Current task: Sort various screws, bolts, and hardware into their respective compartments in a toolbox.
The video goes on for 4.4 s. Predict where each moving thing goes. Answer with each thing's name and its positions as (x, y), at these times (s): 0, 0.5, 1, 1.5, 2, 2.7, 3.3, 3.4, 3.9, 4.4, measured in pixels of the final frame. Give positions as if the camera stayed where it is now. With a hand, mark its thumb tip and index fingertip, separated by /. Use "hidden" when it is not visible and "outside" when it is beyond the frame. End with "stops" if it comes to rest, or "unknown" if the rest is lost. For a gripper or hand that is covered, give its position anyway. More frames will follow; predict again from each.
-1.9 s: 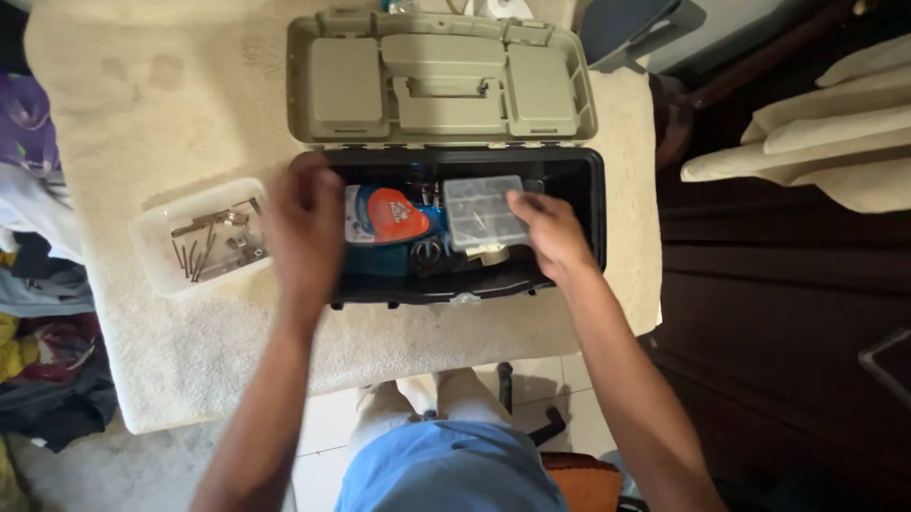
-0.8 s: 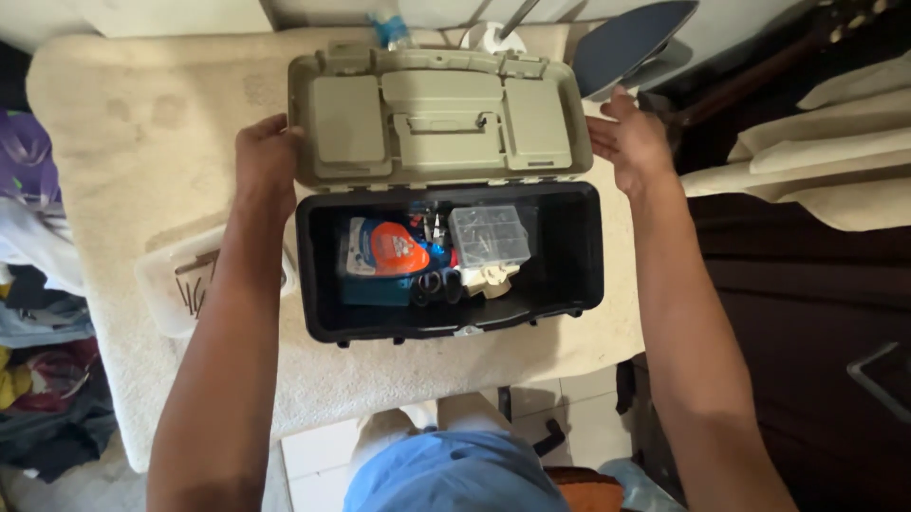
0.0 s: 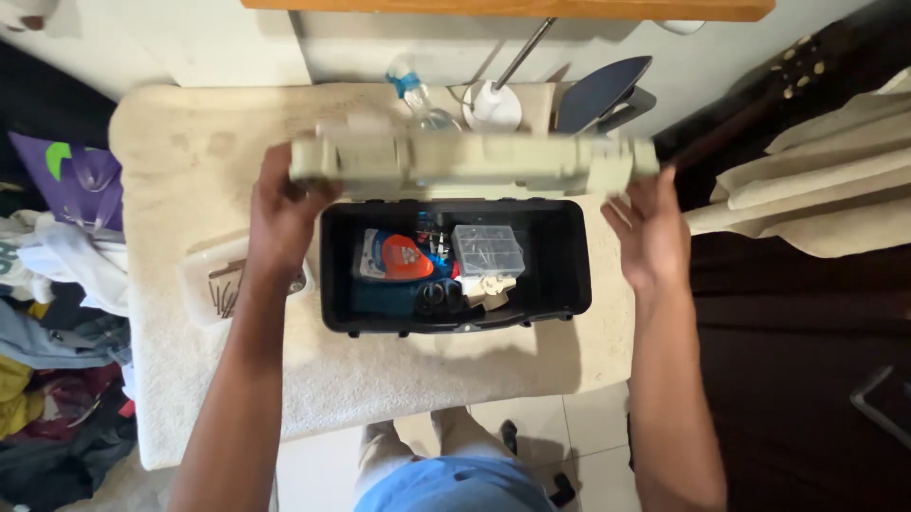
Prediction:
beige toolbox lid with black handle: (473, 161) (478, 269) (469, 281) stops
clear hinged organizer cover: hidden (414, 401) (414, 401) (414, 401) (414, 401) (468, 354) (488, 283) (479, 247) (453, 167) (474, 165)
left hand: (333, 192)/(315, 141) (332, 323)/(338, 271) (367, 383)/(326, 321) (376, 368)/(356, 322) (381, 369)/(356, 316) (382, 350)/(384, 298) (377, 231)/(369, 210) (368, 197)/(365, 181) (357, 178)/(358, 163) (363, 311)/(367, 299)
right hand: (676, 174)/(639, 172) (643, 295)/(609, 294) (601, 339)/(607, 331) (557, 351)/(564, 310) (549, 348)/(564, 308) (570, 341)/(560, 292) (652, 285)/(650, 268) (617, 299)/(614, 295) (408, 300)/(385, 289) (420, 299)/(409, 284)

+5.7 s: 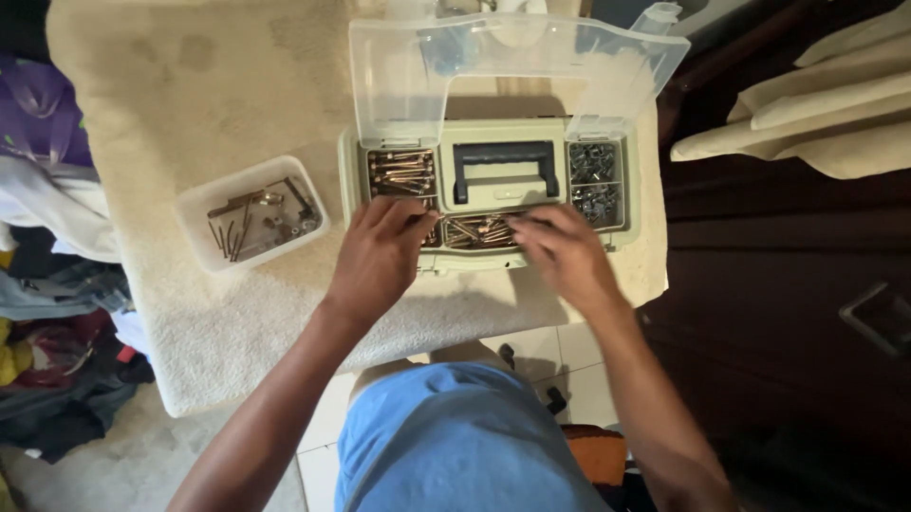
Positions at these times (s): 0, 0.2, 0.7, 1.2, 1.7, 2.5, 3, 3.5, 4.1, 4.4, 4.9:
left hand: (422, 233)/(432, 217) (437, 235)/(446, 220) (449, 236)/(450, 230) (451, 238)/(447, 234) (460, 232)/(455, 228) (483, 239)/(487, 226) (437, 234)/(449, 220) (380, 223)/(385, 207) (368, 209)/(370, 209) (379, 213)/(377, 210) (390, 230)/(378, 220)
right hand: (514, 241)/(508, 226) (474, 246)/(471, 221) (530, 229)/(531, 214) (537, 236)/(537, 223) (557, 232)/(559, 217) (606, 225)/(605, 213) (595, 219)/(595, 204) (472, 232)/(467, 219) (439, 199)/(425, 184) (401, 191)/(396, 166) (402, 173)/(400, 156)

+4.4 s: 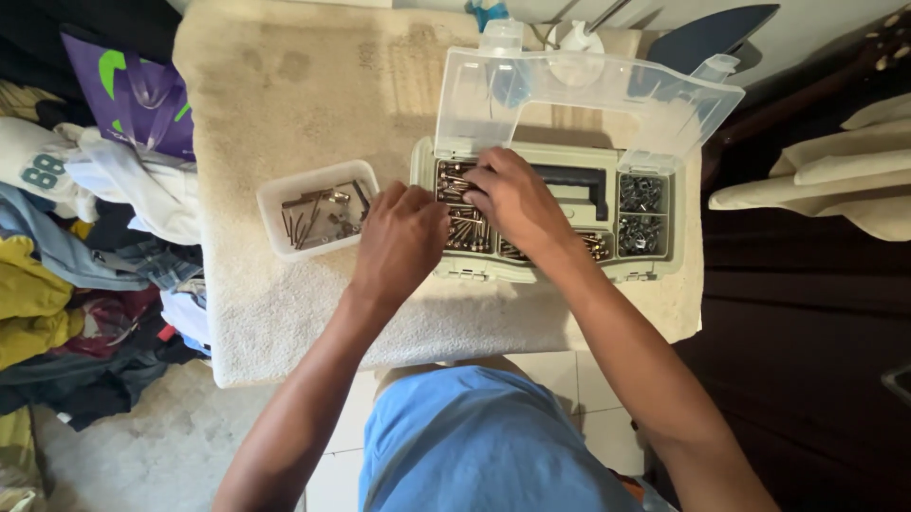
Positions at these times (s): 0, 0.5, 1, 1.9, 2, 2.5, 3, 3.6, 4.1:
left hand: (445, 217)/(443, 214) (453, 234)/(442, 223) (504, 259)/(505, 256) (534, 259)/(535, 250) (533, 259)/(534, 251) (527, 255)/(529, 245) (507, 246)/(508, 243) (526, 262)/(531, 256) (539, 264)/(552, 241)
right hand: (466, 199)/(465, 175) (469, 182)/(469, 167) (576, 256)/(573, 244) (603, 264)/(607, 247) (603, 265)/(608, 249) (611, 262)/(615, 247) (580, 265)/(583, 255) (598, 242)/(597, 231) (617, 263)/(615, 250)

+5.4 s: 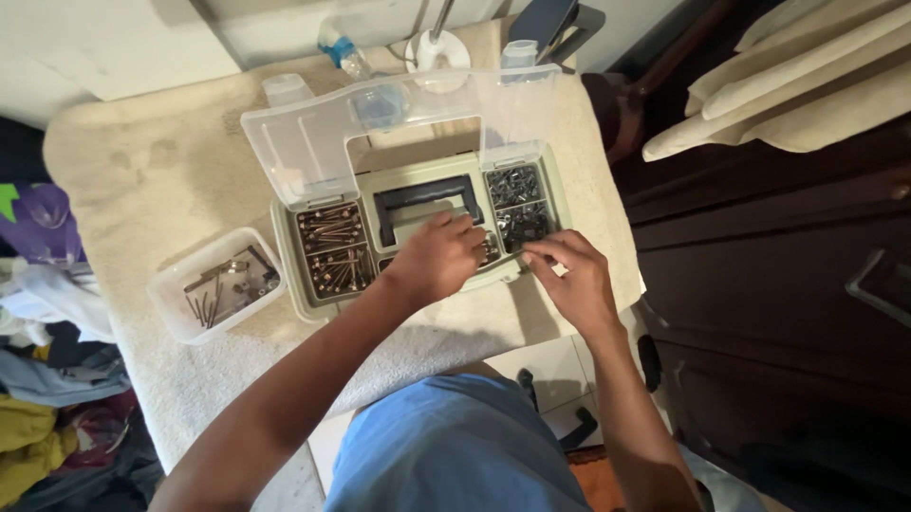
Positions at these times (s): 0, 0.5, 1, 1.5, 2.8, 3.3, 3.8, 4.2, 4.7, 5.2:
left hand: (469, 264)/(466, 262) (468, 222)/(468, 217) (392, 275)/(394, 278) (374, 266)/(377, 250) (350, 253)/(344, 252) (371, 247)/(367, 262) (324, 227)/(324, 228) (308, 217)/(313, 234) (405, 273)/(399, 270) (384, 267)/(394, 258)
right hand: (526, 256)/(528, 243) (492, 250)/(491, 225) (460, 262)/(457, 253) (434, 269)/(424, 252) (484, 245)/(486, 231) (496, 253)/(495, 239) (494, 251)/(494, 238) (503, 251)/(505, 235) (475, 237)/(471, 228) (464, 260)/(458, 252)

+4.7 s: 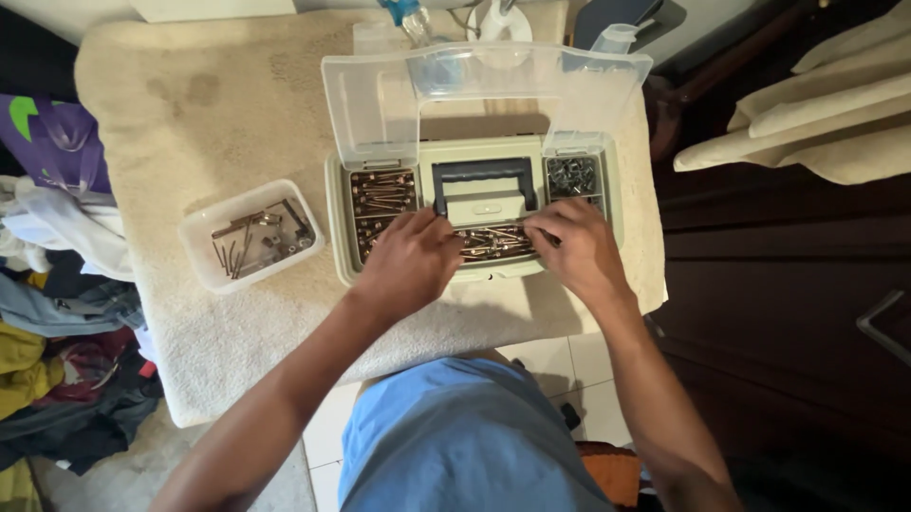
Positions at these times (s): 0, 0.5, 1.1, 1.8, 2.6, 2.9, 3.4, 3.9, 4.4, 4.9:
left hand: (459, 258)/(451, 254) (438, 250)/(448, 241) (440, 237)/(442, 225) (440, 240)/(440, 228) (482, 246)/(488, 231) (471, 247)/(479, 238) (462, 246)/(463, 240) (337, 241)/(341, 227) (423, 255)/(412, 247) (370, 205)/(383, 198)
right hand: (531, 231)/(530, 221) (517, 252)/(513, 244) (550, 239)/(555, 225) (516, 235)/(519, 231) (496, 247)/(494, 227) (543, 232)/(551, 197) (518, 252)/(531, 233) (522, 252)/(529, 244) (529, 257)/(531, 243) (530, 265)/(532, 250)

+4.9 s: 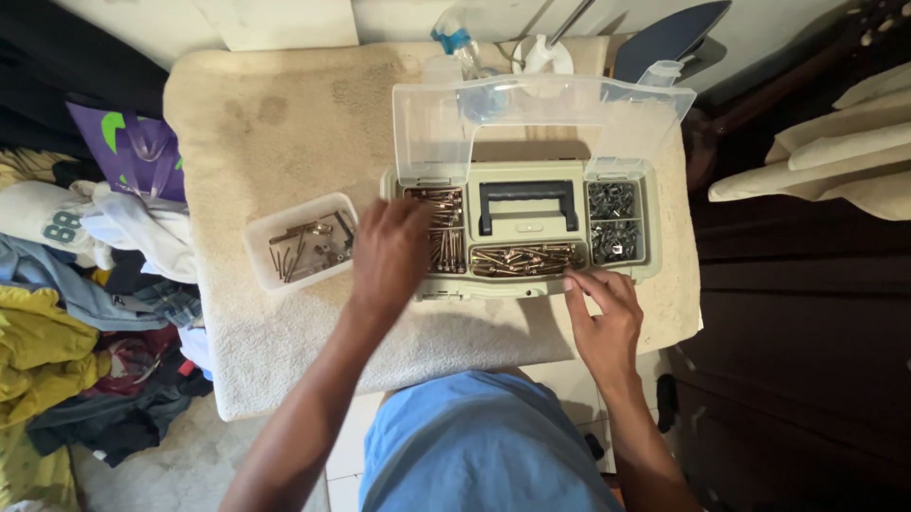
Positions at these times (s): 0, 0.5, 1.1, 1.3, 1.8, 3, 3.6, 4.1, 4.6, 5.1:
left hand: (415, 220)/(427, 213) (410, 216)/(410, 213) (503, 258)/(495, 264) (538, 271)/(530, 273) (415, 229)/(415, 218) (436, 210)/(444, 200) (503, 254)/(502, 241) (459, 270)/(466, 264) (477, 251)/(482, 245) (471, 246)/(478, 236)
right hand: (568, 283)/(570, 269) (580, 281)/(583, 268) (552, 276)/(556, 251) (571, 275)/(576, 259) (565, 260)/(573, 247) (593, 268)/(601, 258) (518, 260)/(520, 233) (562, 256)/(568, 238) (586, 268)/(593, 252) (565, 270)/(573, 252)

